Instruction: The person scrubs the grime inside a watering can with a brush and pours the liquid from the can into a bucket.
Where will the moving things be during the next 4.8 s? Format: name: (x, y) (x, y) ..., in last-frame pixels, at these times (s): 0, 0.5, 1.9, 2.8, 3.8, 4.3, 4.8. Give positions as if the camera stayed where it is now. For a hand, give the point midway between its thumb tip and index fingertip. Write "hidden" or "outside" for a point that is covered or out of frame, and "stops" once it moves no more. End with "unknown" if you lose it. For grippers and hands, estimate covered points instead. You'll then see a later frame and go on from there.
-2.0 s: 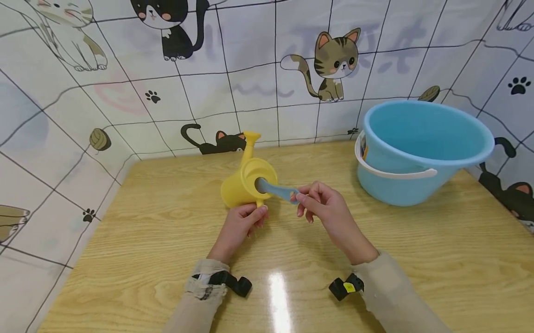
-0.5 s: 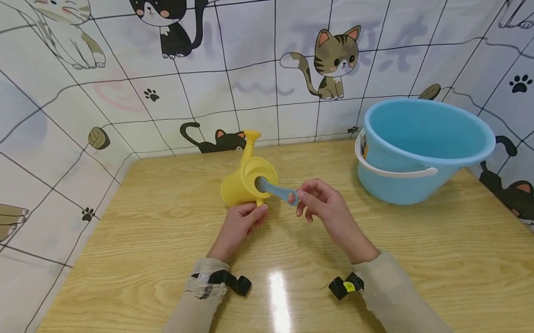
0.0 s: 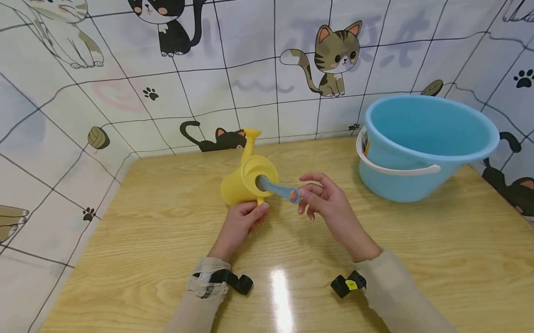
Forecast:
right hand: (304, 186) (290, 192) (288, 201) (283, 208) (289, 203) (295, 197) (298, 194)

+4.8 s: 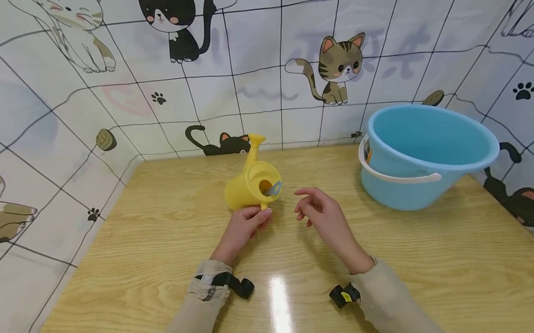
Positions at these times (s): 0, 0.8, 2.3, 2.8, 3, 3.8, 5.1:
right hand: (301, 198) (283, 192) (276, 212) (273, 215) (277, 210) (289, 200) (295, 189)

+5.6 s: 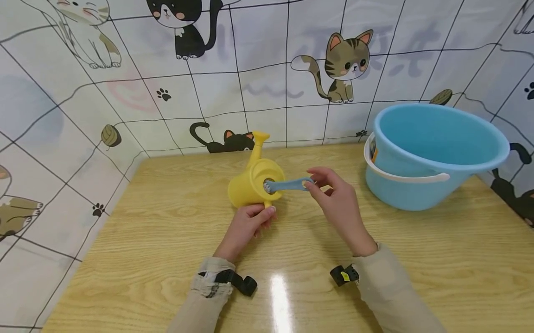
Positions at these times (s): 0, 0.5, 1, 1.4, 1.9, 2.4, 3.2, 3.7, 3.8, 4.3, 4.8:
right hand: (310, 177) (304, 180) (305, 177) (313, 173) (310, 176) (303, 184) (300, 187) (297, 194) (301, 192) (301, 192) (299, 187)

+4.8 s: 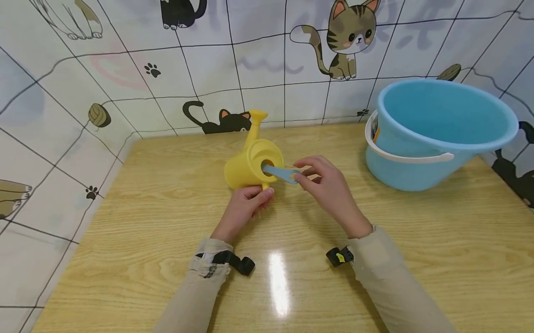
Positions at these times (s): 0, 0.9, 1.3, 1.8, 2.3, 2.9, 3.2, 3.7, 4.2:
small blue scrub brush: (276, 172) (277, 170) (276, 171) (272, 173) (272, 173) (274, 172) (278, 168) (285, 162) (295, 160)
right hand: (297, 171) (300, 166) (295, 173) (286, 182) (288, 179) (293, 176) (300, 171) (318, 158) (333, 150)

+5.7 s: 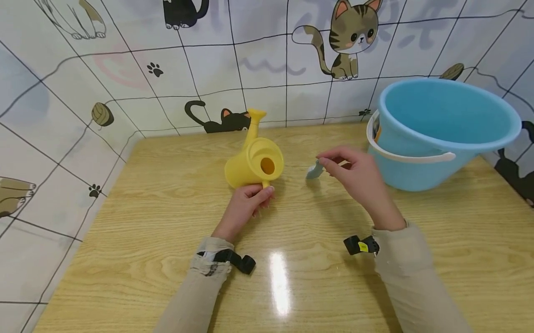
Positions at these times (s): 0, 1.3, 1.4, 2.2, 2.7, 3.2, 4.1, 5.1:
small blue scrub brush: (315, 169) (317, 183) (317, 184) (319, 186) (319, 187) (319, 189) (321, 191) (326, 194)
right hand: (323, 159) (320, 207) (320, 210) (322, 218) (322, 219) (325, 221) (320, 210) (440, 116)

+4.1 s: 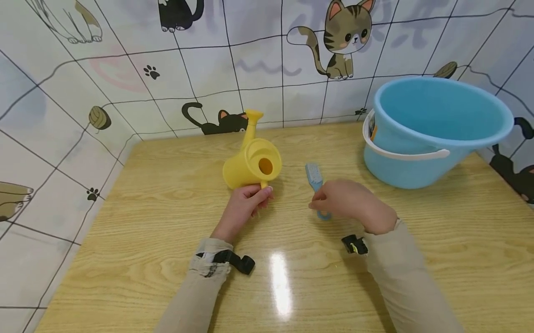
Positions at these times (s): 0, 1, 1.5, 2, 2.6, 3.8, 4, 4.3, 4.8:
yellow watering can: (250, 164) (252, 161) (252, 159) (257, 155) (261, 139) (302, 110) (316, 105) (328, 91) (362, 83)
light blue bucket with white handle: (433, 131) (433, 131) (433, 131) (436, 132) (432, 132) (424, 139) stops
left hand: (273, 195) (271, 195) (271, 187) (272, 184) (276, 166) (309, 129) (324, 125) (340, 115) (372, 110)
right hand: (317, 209) (432, 113) outside (508, 123) (501, 122) (509, 126) (504, 128) (501, 129) (499, 129)

